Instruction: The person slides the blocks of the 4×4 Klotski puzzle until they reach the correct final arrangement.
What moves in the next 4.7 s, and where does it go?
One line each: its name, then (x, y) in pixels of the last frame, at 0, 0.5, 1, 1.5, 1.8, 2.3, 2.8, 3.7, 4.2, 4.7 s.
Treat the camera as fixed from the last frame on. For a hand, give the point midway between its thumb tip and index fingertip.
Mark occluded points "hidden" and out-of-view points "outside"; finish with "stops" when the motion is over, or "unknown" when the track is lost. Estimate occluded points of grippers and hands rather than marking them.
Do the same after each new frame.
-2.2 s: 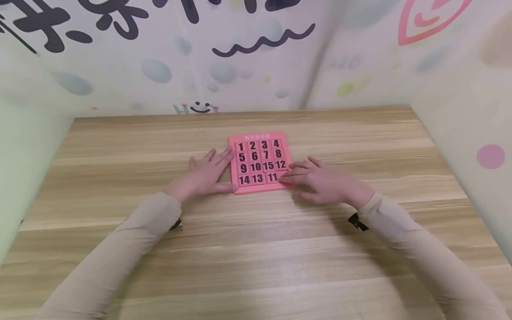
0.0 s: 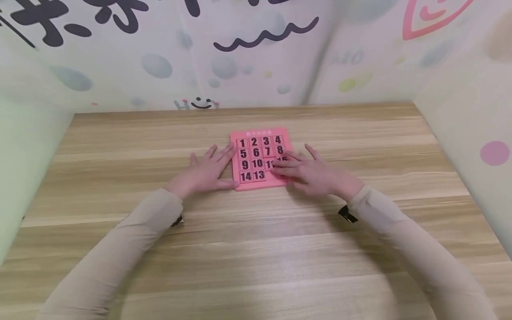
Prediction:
pink number 11 tile: (270, 164) (257, 165) stops
pink number 13 tile: (259, 175) (259, 175) (259, 175) (259, 175) (258, 176) (272, 175) stops
pink number 10 tile: (258, 164) (258, 164) (258, 164) (258, 164) (258, 164) (257, 164) (258, 176) stops
right hand: (278, 176) (286, 172) (279, 180) (270, 183) (267, 182) (268, 178) (267, 188) (287, 174) stops

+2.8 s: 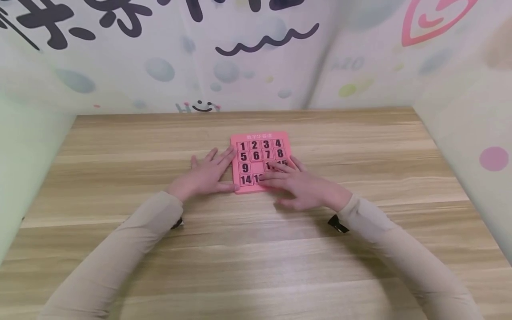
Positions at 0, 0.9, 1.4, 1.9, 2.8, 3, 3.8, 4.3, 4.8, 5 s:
right hand: (267, 191) (287, 177) (285, 176) (285, 175) (285, 184) (284, 187) stops

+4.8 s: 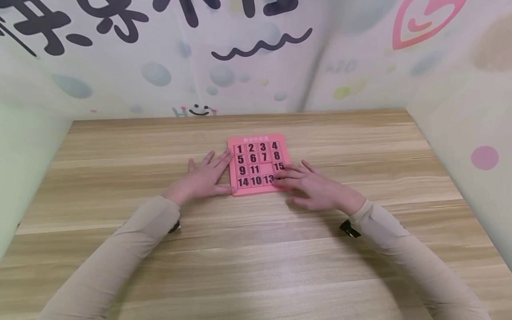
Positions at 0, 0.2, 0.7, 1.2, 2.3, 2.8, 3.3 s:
pink number 11 tile: (254, 170) (254, 170) (254, 170) (254, 170) (254, 170) (255, 170) (267, 169)

